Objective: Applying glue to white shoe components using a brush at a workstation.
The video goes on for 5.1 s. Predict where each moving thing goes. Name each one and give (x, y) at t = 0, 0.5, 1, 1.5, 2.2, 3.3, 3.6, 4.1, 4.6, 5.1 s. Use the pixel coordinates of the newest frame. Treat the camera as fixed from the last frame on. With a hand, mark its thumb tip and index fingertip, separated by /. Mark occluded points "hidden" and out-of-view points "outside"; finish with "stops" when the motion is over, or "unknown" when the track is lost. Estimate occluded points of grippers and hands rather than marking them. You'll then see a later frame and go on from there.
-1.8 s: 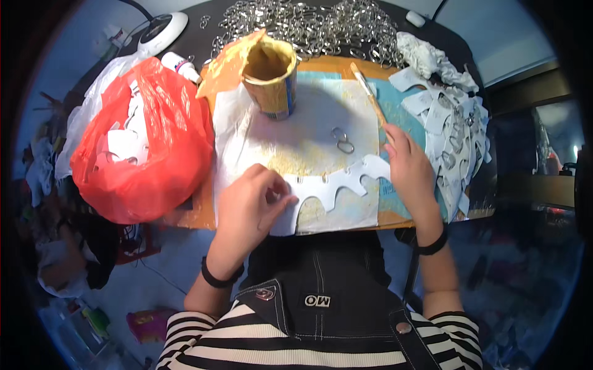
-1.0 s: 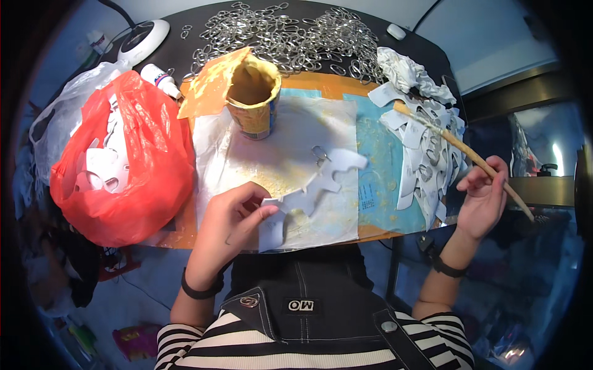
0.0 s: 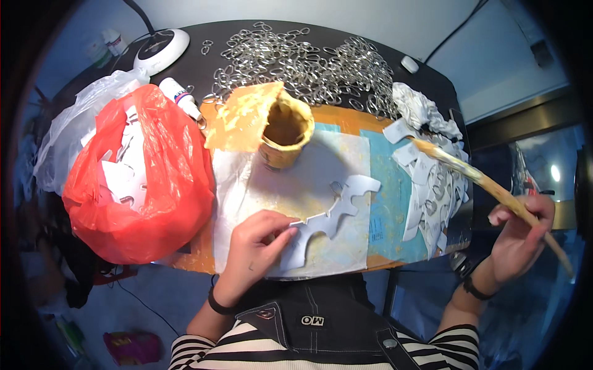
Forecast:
long wooden glue brush: (501, 195) (355, 84) (360, 75) (453, 108) (358, 269) (362, 264) (363, 262) (370, 270) (363, 262) (369, 268)
left hand: (292, 233)/(291, 223) (296, 240)/(293, 232) (295, 237)/(293, 229) (286, 232)/(282, 229) stops
right hand: (544, 234)/(526, 195) (320, 81)/(324, 96) (374, 37)/(366, 67) (456, 96)/(434, 94) (364, 283)/(361, 262) (367, 274)/(365, 254) (372, 273)/(367, 253) (381, 278)/(372, 263) (371, 268)/(362, 253) (371, 273)/(365, 258)

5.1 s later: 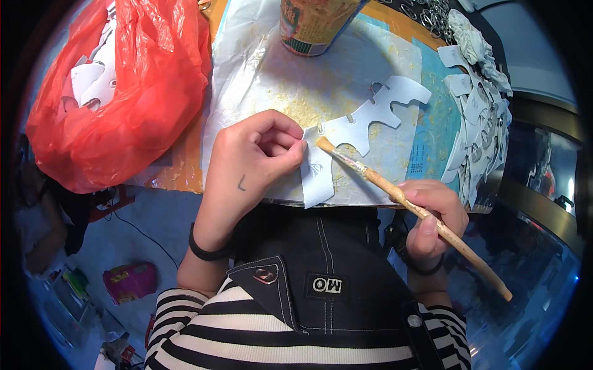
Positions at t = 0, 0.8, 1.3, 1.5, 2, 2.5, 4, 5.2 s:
long wooden glue brush: (414, 208) (442, 203) (434, 213) (442, 202) (424, 196) (429, 196) hidden (529, 83)
left hand: (299, 145)/(295, 138) (301, 148)/(296, 138) (304, 148)/(298, 139) (303, 147)/(297, 129) (296, 149)/(329, 144) (300, 161)/(331, 145) (303, 164)/(339, 152) (301, 156)/(335, 147)
right hand: (417, 216)/(410, 193) (440, 217)/(452, 198) (427, 215)/(432, 200) (447, 220)/(452, 198) (433, 200)/(423, 184) (440, 202)/(429, 184) unknown

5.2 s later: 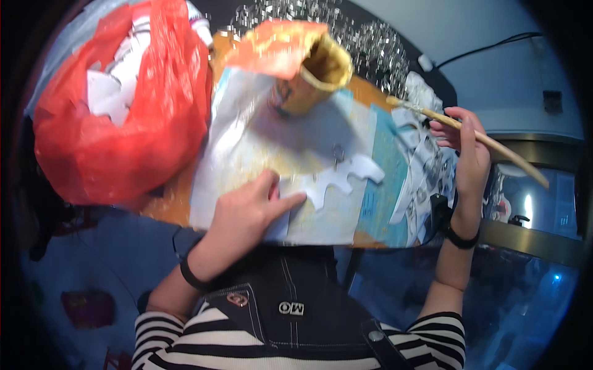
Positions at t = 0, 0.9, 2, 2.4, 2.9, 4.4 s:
long wooden glue brush: (468, 131) (380, 238) (379, 241) (383, 243) (388, 241) (395, 220)
right hand: (466, 115)/(446, 110) (372, 236)/(371, 217) (372, 238)/(364, 220) (374, 240)/(367, 222) (377, 237)/(374, 221) (386, 215)/(386, 206)

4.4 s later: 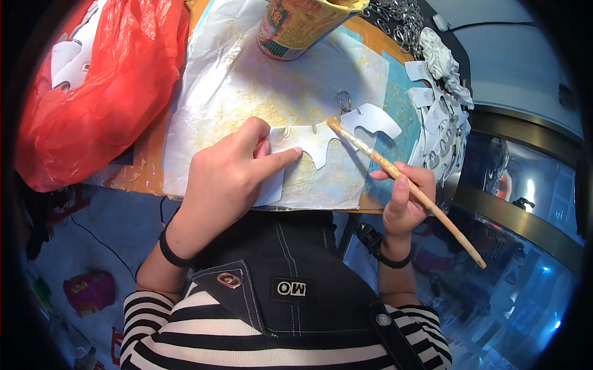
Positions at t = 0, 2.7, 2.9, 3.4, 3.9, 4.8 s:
long wooden glue brush: (409, 185) (403, 194) (402, 194) (410, 202) (410, 197) (432, 204)
white scalloped shoe component: (317, 139) (316, 138) (316, 137) (314, 139) (315, 138) (266, 147)
left hand: (262, 150)/(294, 149) (261, 149)/(295, 149) (261, 149)/(294, 149) (260, 149)/(293, 149) (261, 148)/(294, 149) (198, 182)/(226, 166)
right hand: (399, 178)/(399, 168) (389, 177)/(395, 169) (387, 181)/(392, 170) (391, 186)/(391, 178) (389, 177)/(390, 172) (434, 205)/(433, 185)

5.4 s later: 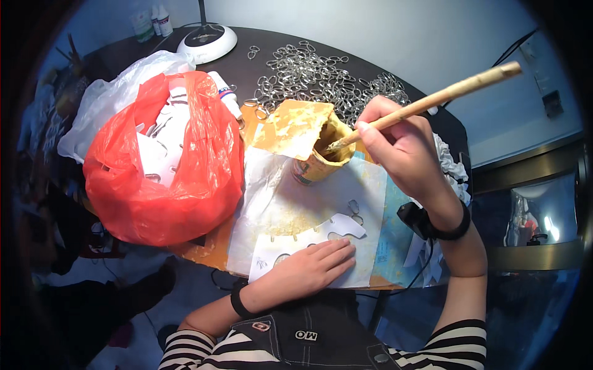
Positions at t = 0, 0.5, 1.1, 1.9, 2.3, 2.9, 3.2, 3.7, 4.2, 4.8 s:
long wooden glue brush: (406, 111) (431, 110) (437, 226) (398, 254) (395, 251) (405, 259) (406, 262) (404, 251) (402, 250) (385, 267)
left hand: (328, 276)/(352, 256) (329, 273)/(349, 254) (323, 265)/(336, 248) stops
right hand: (360, 130)/(366, 134) (423, 102)/(412, 111) (427, 223)/(426, 211) (378, 250)/(380, 243) (374, 247)/(376, 240) (379, 249)/(382, 244) (378, 250)/(383, 245) (376, 249)/(380, 242) (376, 244)/(377, 239) (363, 251)/(364, 242)

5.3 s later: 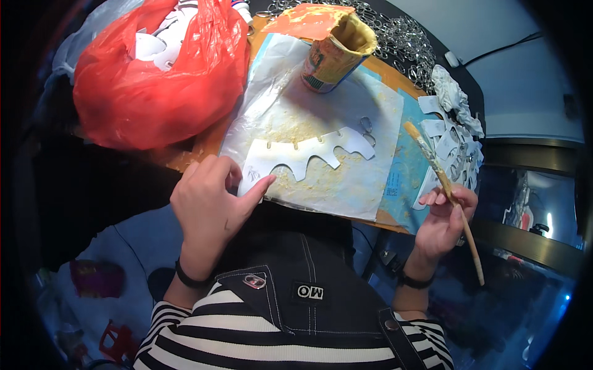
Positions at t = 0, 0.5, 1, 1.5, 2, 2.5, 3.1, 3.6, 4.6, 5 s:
long wooden glue brush: (450, 194) (439, 209) (438, 213) (453, 216) (494, 84) (421, 21) (478, 67) (368, 202) (367, 178) (372, 165)
white scalloped shoe component: (299, 154) (297, 151) (293, 146) (295, 125) (285, 136) stops
left hand: (265, 180)/(233, 175) (262, 179)/(242, 155) (245, 150)/(242, 141) (246, 137)/(263, 130) (245, 169)/(261, 157) (248, 176)/(263, 163) (246, 172)/(259, 159) (245, 172)/(253, 159) stops
right hand: (455, 207)/(453, 187) (438, 219)/(437, 202) (439, 220)/(437, 206) (454, 225)/(455, 209) (494, 84)/(483, 75) (376, 29)/(380, 35) (471, 56)/(460, 57) (364, 209)/(355, 185) (350, 184)/(338, 166) (359, 170)/(345, 155)

